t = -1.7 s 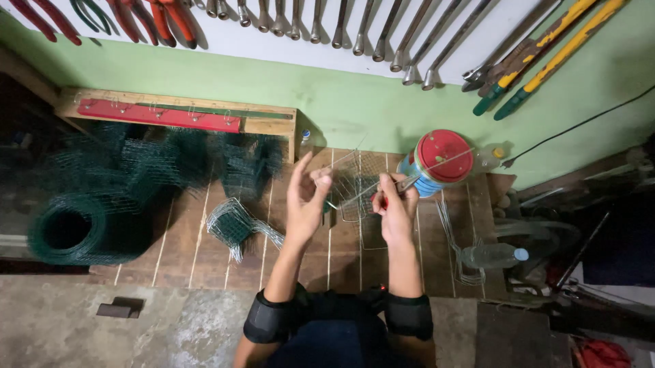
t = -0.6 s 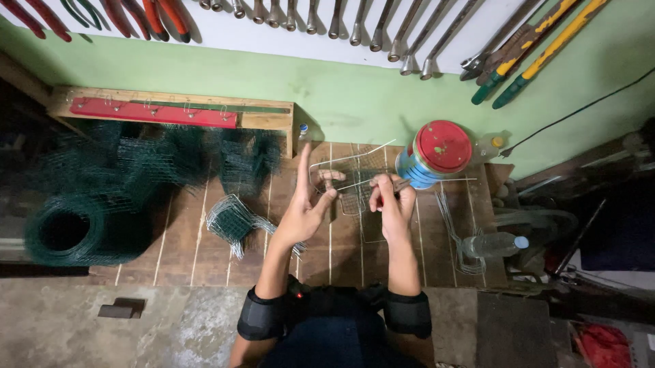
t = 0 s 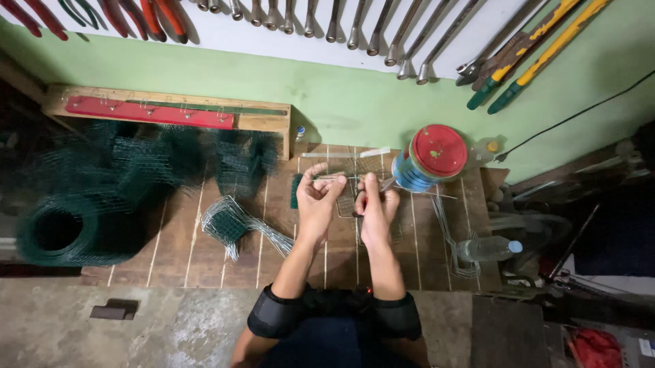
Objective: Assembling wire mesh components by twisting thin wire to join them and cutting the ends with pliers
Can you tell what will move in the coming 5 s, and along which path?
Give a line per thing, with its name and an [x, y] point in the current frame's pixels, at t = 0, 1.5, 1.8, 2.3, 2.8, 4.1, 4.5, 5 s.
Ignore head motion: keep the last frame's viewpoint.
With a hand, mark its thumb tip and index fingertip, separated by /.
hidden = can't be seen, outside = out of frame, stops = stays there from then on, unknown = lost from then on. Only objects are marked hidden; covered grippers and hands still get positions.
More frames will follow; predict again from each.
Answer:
bent wire frame with mesh panel: [334, 169] [334, 161] [338, 161] [342, 155] [353, 164] [337, 162] [339, 159] [343, 160]
small red-handled pliers: [382, 187] [390, 190] [392, 190] [400, 191] [411, 191] [391, 195] stops
left hand: [340, 180]/[326, 166] [349, 177]/[338, 168] [354, 178]/[337, 164] [358, 170]/[343, 163] [377, 183]/[362, 162] [359, 183]/[354, 170] [359, 179]/[356, 167] [364, 182]/[362, 169]
right hand: [372, 176]/[362, 182] [374, 181]/[366, 188] [377, 180]/[370, 189] [383, 183]/[375, 188] [396, 180]/[391, 191] [369, 189]/[371, 182] [369, 187]/[371, 179] [371, 185]/[376, 180]

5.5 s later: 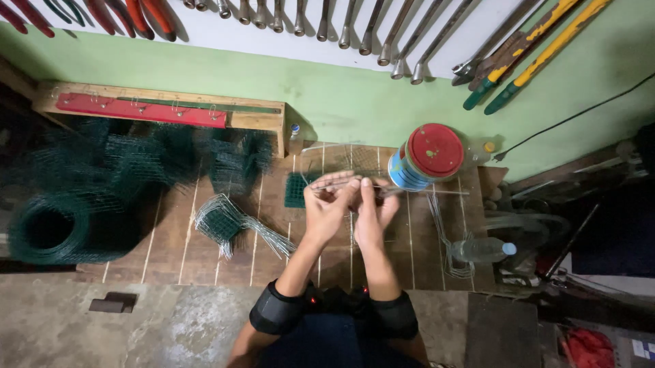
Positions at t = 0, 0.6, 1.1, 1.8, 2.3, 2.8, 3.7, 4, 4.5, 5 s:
bent wire frame with mesh panel: [334, 176] [313, 164] [312, 170] [314, 163] [313, 162] [314, 168] [321, 161] stops
small red-handled pliers: [382, 194] [348, 186] [342, 184] [353, 182] [351, 183] [343, 184] [358, 185] [359, 187] [354, 187] [356, 191]
left hand: [354, 184]/[353, 175] [334, 179]/[331, 171] [331, 181]/[330, 174] [327, 189]/[331, 177] [333, 186]/[333, 179] [331, 182]/[328, 178] [338, 185]/[339, 173] [341, 186]/[340, 175] [341, 183]/[337, 174] [337, 177]/[333, 169]
right hand: [368, 182]/[369, 183] [348, 188]/[342, 183] [345, 184]/[338, 190] [343, 192]/[347, 173] [348, 187]/[350, 177] [342, 187]/[339, 189] [349, 192]/[356, 177] [351, 189]/[361, 180] [350, 187]/[352, 185] [347, 194]/[352, 186]

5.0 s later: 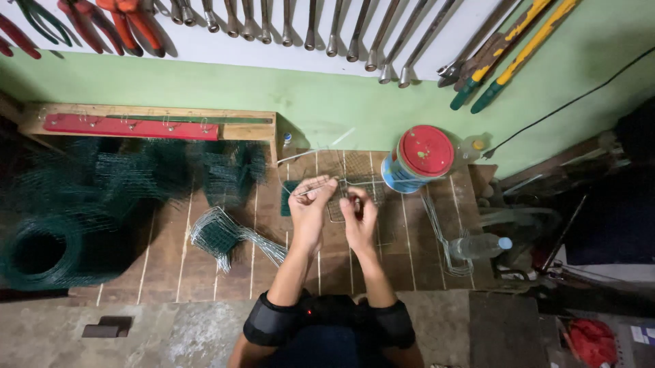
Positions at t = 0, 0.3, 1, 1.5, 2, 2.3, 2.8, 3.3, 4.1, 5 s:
bent wire frame with mesh panel: [311, 171] [331, 178] [360, 163] [377, 165] [377, 169] [375, 170] [370, 177] [364, 187] stops
small red-handled pliers: [351, 197] [388, 185] [402, 178] [418, 178] [416, 182] [409, 183] [407, 178] [408, 176] [409, 176] [413, 178]
left hand: [332, 184]/[328, 177] [345, 193]/[342, 178] [355, 182]/[342, 182] [363, 182]/[361, 171] [354, 184]/[356, 174] [360, 186]/[355, 171] [357, 193]/[354, 180] [330, 176]/[321, 184] [343, 176]/[340, 172] [345, 176]/[342, 176]
right hand: [343, 201]/[347, 193] [380, 175]/[373, 186] [385, 175]/[379, 175] [404, 170]/[404, 183] [402, 172]/[402, 185] [394, 174]/[397, 187] [391, 172]/[389, 165] [387, 173]/[382, 172] [390, 175]/[387, 171] [394, 174]/[388, 167]

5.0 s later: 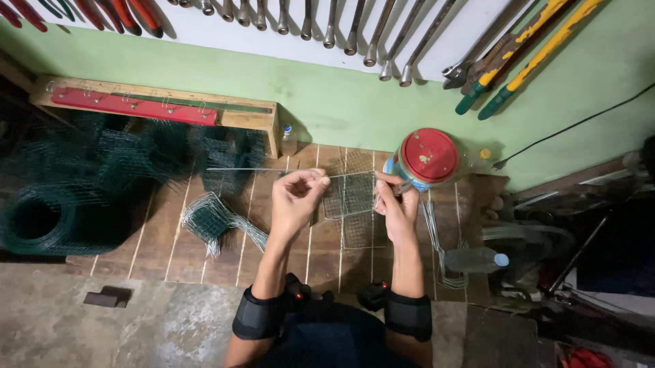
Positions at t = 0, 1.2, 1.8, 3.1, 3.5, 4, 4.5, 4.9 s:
bent wire frame with mesh panel: [349, 193] [340, 186] [327, 180] [313, 182] stops
small red-handled pliers: [400, 189] [390, 193] [366, 194] [355, 200] [358, 201] [357, 202] [356, 211] [351, 215]
left hand: [325, 181]/[323, 180] [312, 203]/[314, 174] [305, 191]/[307, 175] [318, 208]/[324, 193] [317, 208]/[320, 197] [319, 210]/[320, 201] [313, 205]/[313, 190] [315, 206]/[314, 193]
right hand: [380, 183]/[375, 175] [372, 185]/[372, 175] [351, 184]/[352, 167] [335, 197]/[342, 171] [338, 198]/[345, 173] [338, 199]/[345, 174] [332, 210]/[342, 186] [322, 210]/[337, 192]

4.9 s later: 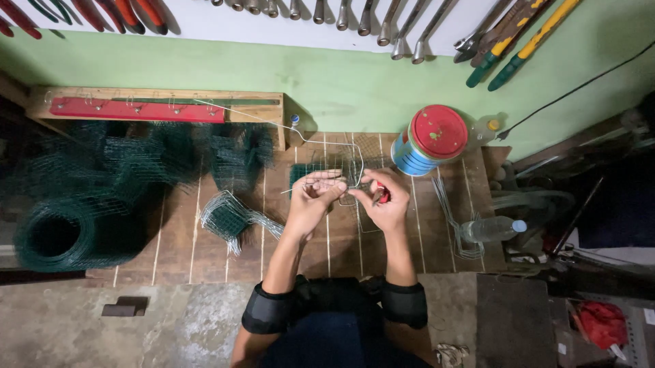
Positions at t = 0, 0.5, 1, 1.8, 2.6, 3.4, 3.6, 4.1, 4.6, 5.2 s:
bent wire frame with mesh panel: [335, 165] [339, 163] [324, 157] [323, 156] [319, 162] [328, 161] [331, 163] [333, 164] [325, 162] [327, 166]
small red-handled pliers: [381, 192] [381, 188] [360, 191] [341, 187] [341, 187] [353, 183] [357, 184] [358, 184] [351, 184] [357, 185]
left hand: [343, 187]/[340, 175] [347, 187]/[345, 174] [336, 177]/[330, 164] [334, 174]/[328, 164] [333, 176]/[329, 169] [334, 183]/[329, 168] [335, 185]/[333, 171] [338, 185]/[338, 174] [337, 182]/[331, 174] [343, 185]/[337, 177]
right hand: [351, 190]/[366, 170] [356, 186]/[375, 166] [373, 182]/[354, 174] [347, 180]/[341, 174] [345, 181]/[337, 193] [346, 186]/[357, 171] [346, 192]/[357, 172] [347, 191]/[359, 175] [346, 181]/[351, 186] [355, 185]/[352, 185]

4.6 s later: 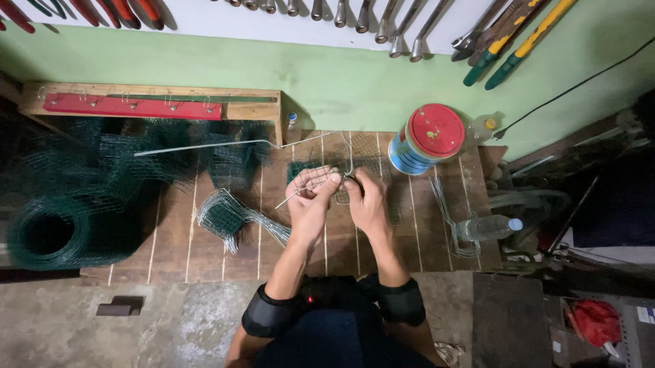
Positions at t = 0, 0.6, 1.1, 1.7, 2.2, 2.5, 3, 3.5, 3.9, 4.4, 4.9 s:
bent wire frame with mesh panel: [323, 158] [325, 163] [323, 162] [325, 162] [320, 168] [319, 160] [327, 158] [331, 161] [336, 150] [370, 160] [390, 145]
small red-handled pliers: [350, 181] [356, 182] [351, 180] [350, 180] [341, 182] [341, 181] [351, 178] [358, 177] [359, 180] [407, 171] [422, 163]
left hand: [335, 178]/[330, 171] [342, 181]/[335, 174] [337, 180]/[331, 174] [339, 180]/[331, 174] [332, 178]/[328, 174] [326, 177]/[321, 168] [330, 179]/[327, 160] [332, 182]/[332, 168] [344, 174]/[339, 162] [362, 178]/[356, 163] [382, 169]/[376, 147]
right hand: [345, 177]/[350, 182] [354, 182]/[351, 182] [347, 179]/[354, 176] [349, 178]/[351, 180] [344, 181]/[338, 181] [338, 182]/[342, 182] [337, 189]/[351, 169] [338, 193]/[353, 172] [353, 178]/[357, 178] [395, 168]/[389, 169] [406, 159]/[405, 167]

